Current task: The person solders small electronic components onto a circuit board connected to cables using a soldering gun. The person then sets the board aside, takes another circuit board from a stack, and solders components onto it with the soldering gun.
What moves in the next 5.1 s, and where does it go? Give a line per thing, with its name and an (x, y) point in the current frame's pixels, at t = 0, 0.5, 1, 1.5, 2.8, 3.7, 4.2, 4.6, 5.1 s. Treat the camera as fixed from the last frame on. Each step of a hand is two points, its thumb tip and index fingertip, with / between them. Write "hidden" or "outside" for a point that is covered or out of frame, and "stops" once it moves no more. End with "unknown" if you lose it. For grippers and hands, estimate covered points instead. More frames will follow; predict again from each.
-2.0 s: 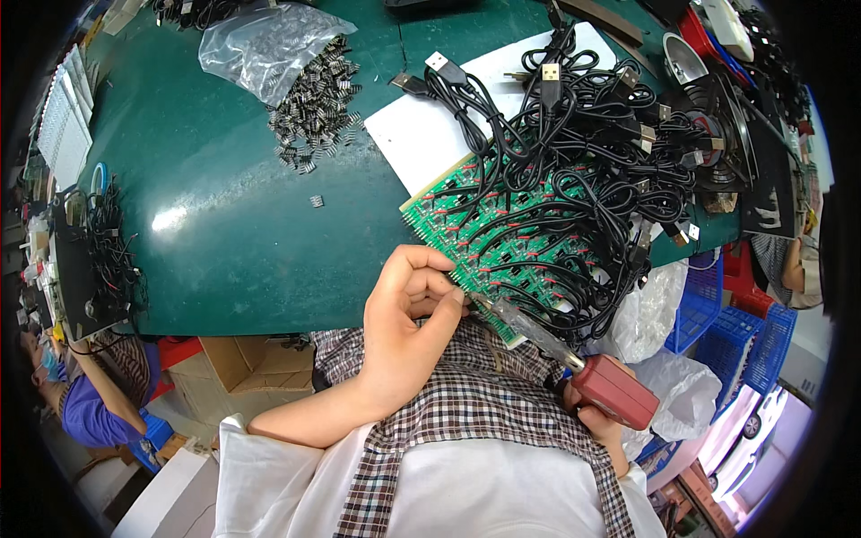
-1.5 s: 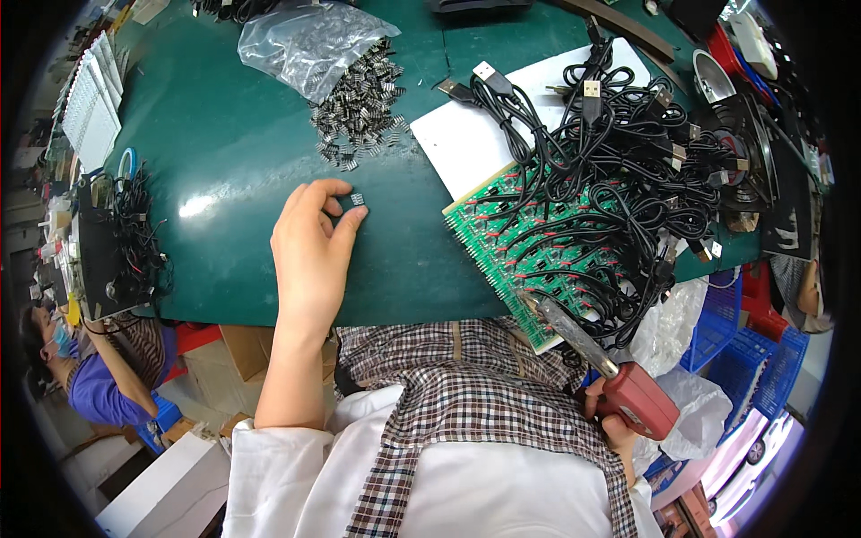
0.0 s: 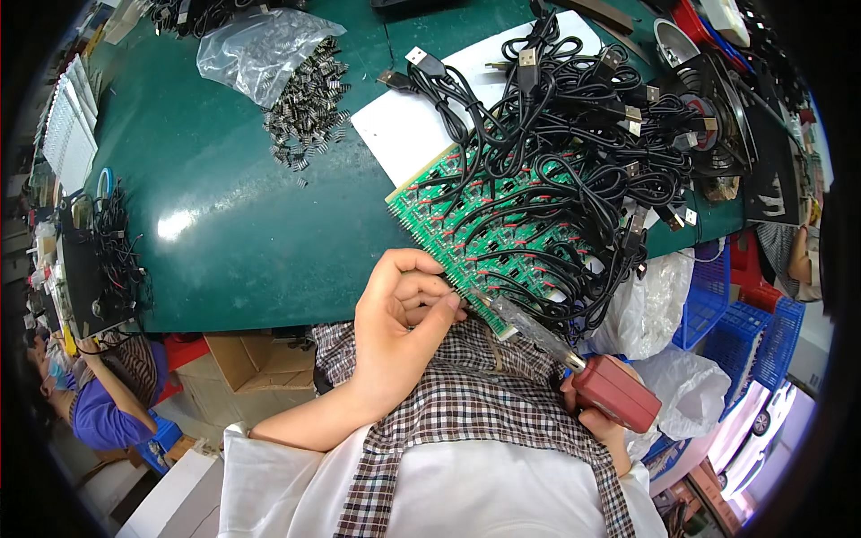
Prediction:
small metal-pinned component: (301, 182) (301, 182) (301, 182) (301, 182) (301, 182) (409, 269) (476, 320) (474, 313) (475, 312)

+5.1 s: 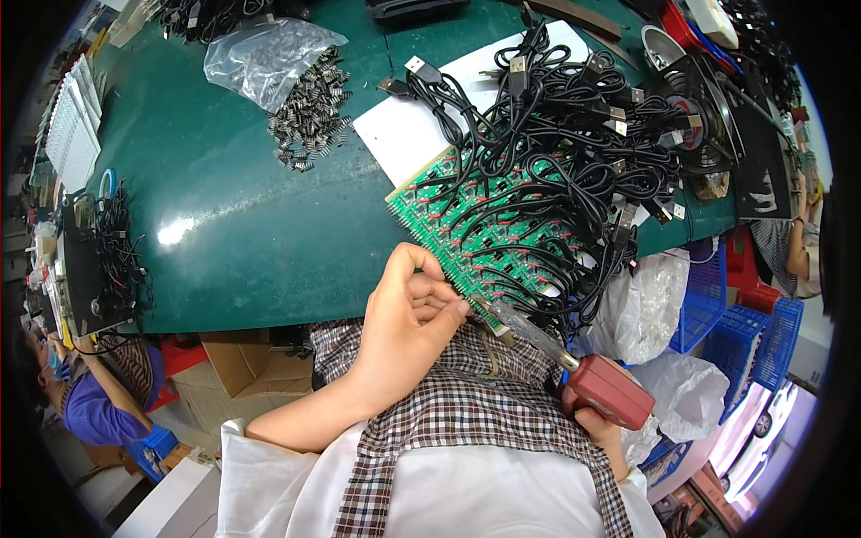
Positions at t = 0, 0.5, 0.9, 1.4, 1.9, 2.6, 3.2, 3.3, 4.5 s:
red soldering gun: (599, 383) (600, 386) (609, 386) (604, 386) (612, 384) (617, 387) (608, 390) stops
small metal-pinned component: hidden hidden hidden hidden hidden (410, 276) (385, 204) (385, 207) hidden
left hand: (462, 307)/(437, 277) (462, 305)/(437, 278) (450, 300)/(429, 270) (306, 177)/(295, 169) (298, 177)/(294, 174) (397, 277)/(411, 260) (382, 210)/(391, 195) (380, 213)/(386, 197) (452, 304)/(447, 294)
right hand: (566, 418)/(576, 370) (566, 418)/(578, 371) (576, 421)/(585, 373) (576, 420)/(580, 372) (584, 418)/(581, 372) (589, 428)/(592, 366) (580, 424)/(581, 373) stops

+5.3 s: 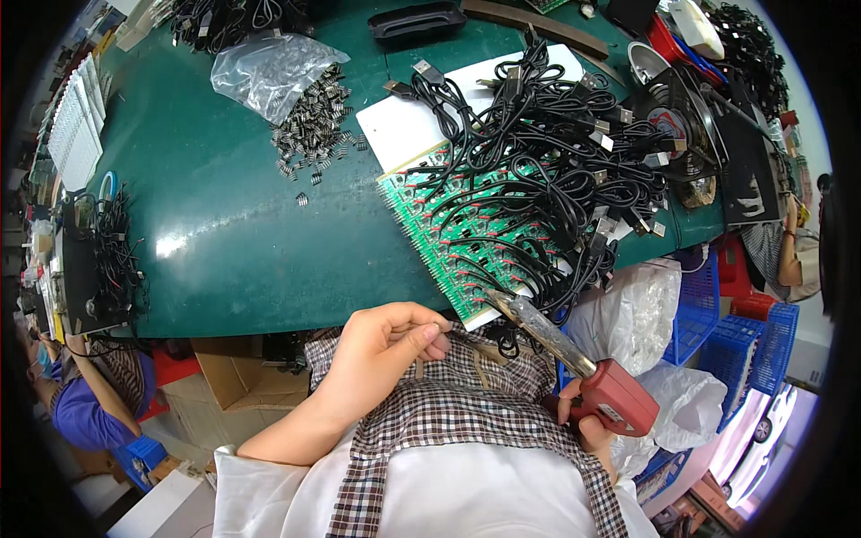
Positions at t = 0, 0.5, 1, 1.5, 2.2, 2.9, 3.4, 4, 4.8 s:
red soldering gun: (609, 390) (608, 387) (611, 383) (609, 386) (600, 385) (592, 384) stops
small metal-pinned component: (445, 327) (452, 320) (450, 317) (453, 321) (452, 310) (454, 310) (454, 309) (454, 310) hidden
left hand: (438, 328)/(446, 327) (441, 321)/(444, 306) (439, 319)/(442, 306) (445, 322)/(441, 293) (444, 306)/(426, 280) (445, 309)/(425, 281) (444, 307)/(424, 280) (443, 306)/(423, 279) (298, 206)/(293, 200)
right hand: (582, 431)/(580, 368) (579, 428)/(577, 369) (584, 425)/(581, 368) (584, 426)/(576, 371) (584, 422)/(563, 381) (569, 421)/(562, 368) (556, 421)/(565, 373) (559, 425)/(568, 378) (562, 424)/(569, 374)

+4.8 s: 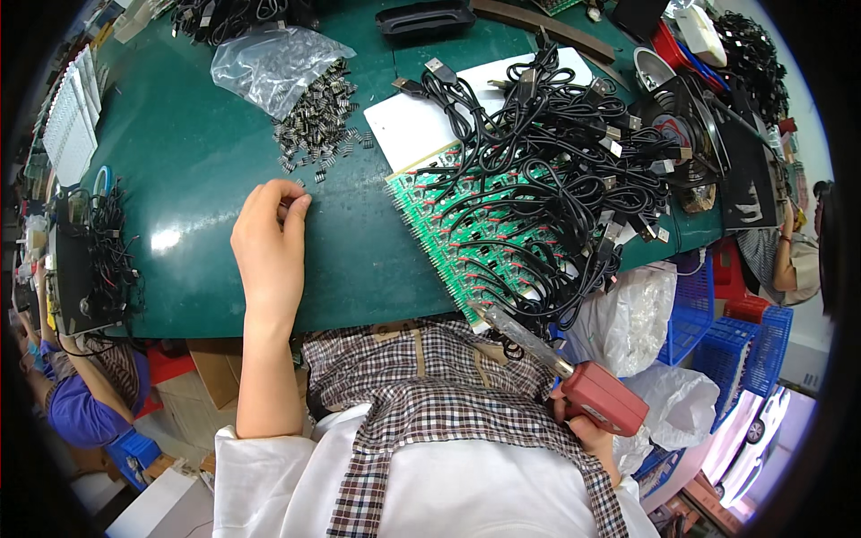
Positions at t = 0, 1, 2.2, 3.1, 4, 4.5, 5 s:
red soldering gun: (595, 390) (603, 388) (596, 400) (592, 401) (603, 397) (649, 423) (605, 139)
green circuit board with black USB cables: (480, 229) (480, 229) (480, 229) (480, 229) (480, 229) (469, 238) (455, 250)
small metal-pinned component: (305, 196) (323, 213) stops
left hand: (300, 203)/(295, 198) (335, 251)/(333, 228) (456, 321)/(438, 299) (457, 319)/(437, 299) (453, 316)/(437, 296) (436, 261)/(388, 197) (441, 269)/(440, 229)
right hand: (564, 425)/(570, 375) (578, 428)/(573, 372) (569, 432)/(566, 387) (560, 433)/(569, 386) (579, 436)/(574, 385) (612, 456)/(639, 395) (637, 146)/(575, 110)

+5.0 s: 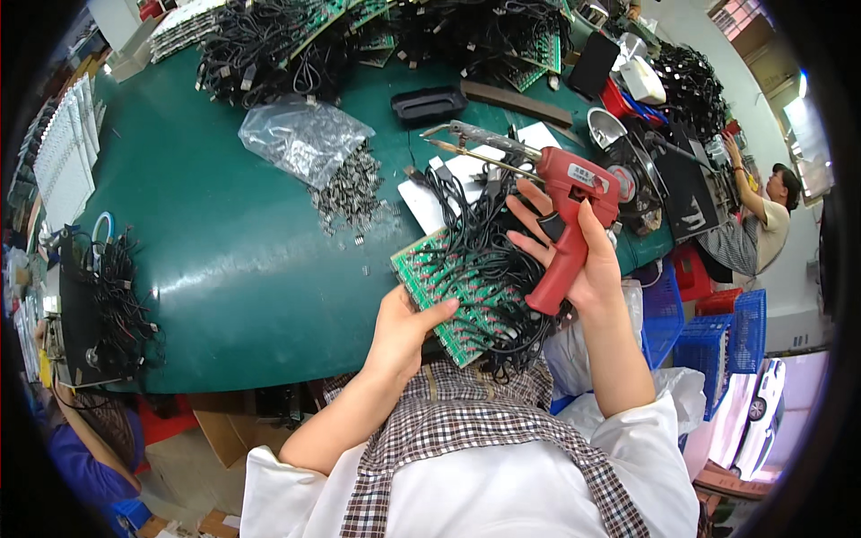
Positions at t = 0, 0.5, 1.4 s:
left hand: (458, 304)/(451, 275) (445, 290)/(432, 265) (414, 250)/(373, 212)
right hand: (590, 197)/(545, 176) (588, 196)/(543, 172) (567, 212)/(542, 178)

